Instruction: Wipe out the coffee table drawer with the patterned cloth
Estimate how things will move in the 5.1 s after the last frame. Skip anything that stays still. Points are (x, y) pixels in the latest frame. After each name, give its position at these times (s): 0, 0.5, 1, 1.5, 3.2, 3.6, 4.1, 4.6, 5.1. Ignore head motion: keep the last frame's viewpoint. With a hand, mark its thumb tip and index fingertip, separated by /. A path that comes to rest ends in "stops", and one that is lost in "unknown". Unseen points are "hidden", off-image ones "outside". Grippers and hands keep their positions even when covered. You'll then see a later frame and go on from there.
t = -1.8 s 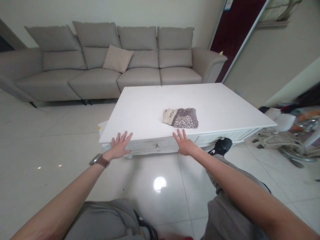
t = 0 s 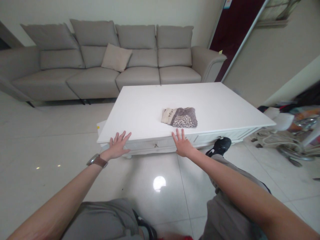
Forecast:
right hand: (178, 150)/(172, 133) (178, 150)/(172, 133) (178, 150)/(172, 133) (178, 150)/(172, 133) (179, 150)/(171, 133) (180, 149)/(171, 134) (180, 149)/(172, 137) (180, 148)/(178, 143) (177, 148)/(171, 142)

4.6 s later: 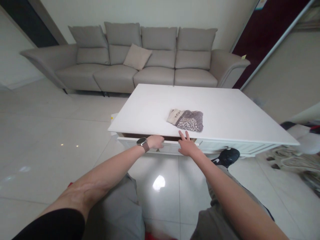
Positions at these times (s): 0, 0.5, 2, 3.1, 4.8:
white-fronted wooden drawer: (158, 144) (158, 144) (156, 150) (156, 155) (154, 163)
left hand: (163, 146)/(163, 144) (161, 148)/(162, 144) (159, 170)/(162, 165) (162, 180)/(164, 174) (157, 192)/(160, 186)
right hand: (181, 149)/(180, 144) (177, 148)/(173, 142) (177, 170)/(176, 160) (176, 183)/(172, 171) (182, 121)/(178, 116)

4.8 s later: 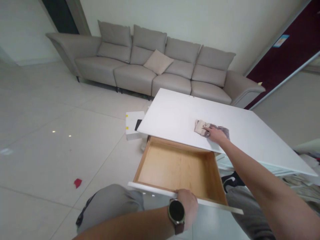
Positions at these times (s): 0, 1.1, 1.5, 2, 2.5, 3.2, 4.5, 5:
patterned cloth: (211, 131) (198, 160) (180, 157) (164, 151) (196, 162) (159, 157) (196, 162) (195, 162)
right hand: (209, 134)/(204, 128) (199, 166)/(192, 160) (177, 160)/(172, 154) (158, 159)/(156, 150) (190, 167)/(191, 157) (148, 164)/(149, 156) (190, 168)/(190, 158) (187, 166)/(189, 159)

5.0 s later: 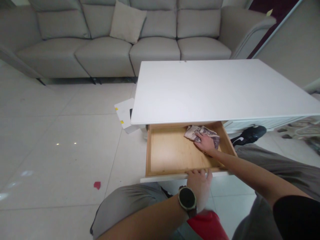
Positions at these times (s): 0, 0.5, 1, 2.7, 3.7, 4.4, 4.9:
patterned cloth: (202, 136) (185, 138) (172, 141) (165, 144) (205, 141) (179, 138) (167, 142)
left hand: (207, 179)/(208, 170) (206, 178)/(209, 170) (204, 178)/(206, 173) (201, 178)/(204, 177) (201, 178)/(205, 170) (203, 178)/(205, 170) (203, 178)/(204, 176)
right hand: (195, 141)/(196, 134) (179, 147)/(179, 141) (171, 152)/(167, 145) (162, 149)/(159, 141) (203, 150)/(199, 138) (177, 148)/(174, 137) (166, 152)/(162, 141)

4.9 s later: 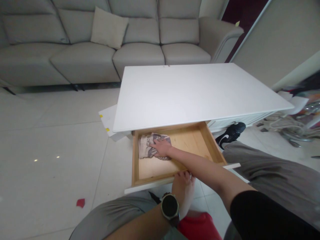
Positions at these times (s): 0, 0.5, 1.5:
patterned cloth: (154, 146) (192, 137) (184, 155)
left hand: (189, 180)/(191, 177) (190, 180)/(192, 172) (191, 178)/(192, 170)
right hand: (154, 157)/(150, 146) (187, 141)/(189, 132) (191, 163)/(181, 157)

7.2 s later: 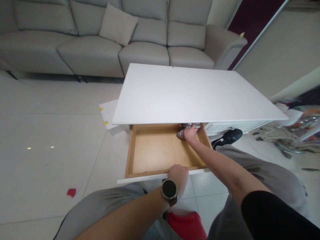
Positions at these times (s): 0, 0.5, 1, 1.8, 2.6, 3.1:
patterned cloth: (188, 130) (146, 134) (160, 133) (196, 133) (199, 134) (200, 135)
right hand: (187, 128)/(192, 123) (142, 133)/(145, 125) (164, 134)/(156, 130) (200, 136)/(196, 136) unknown

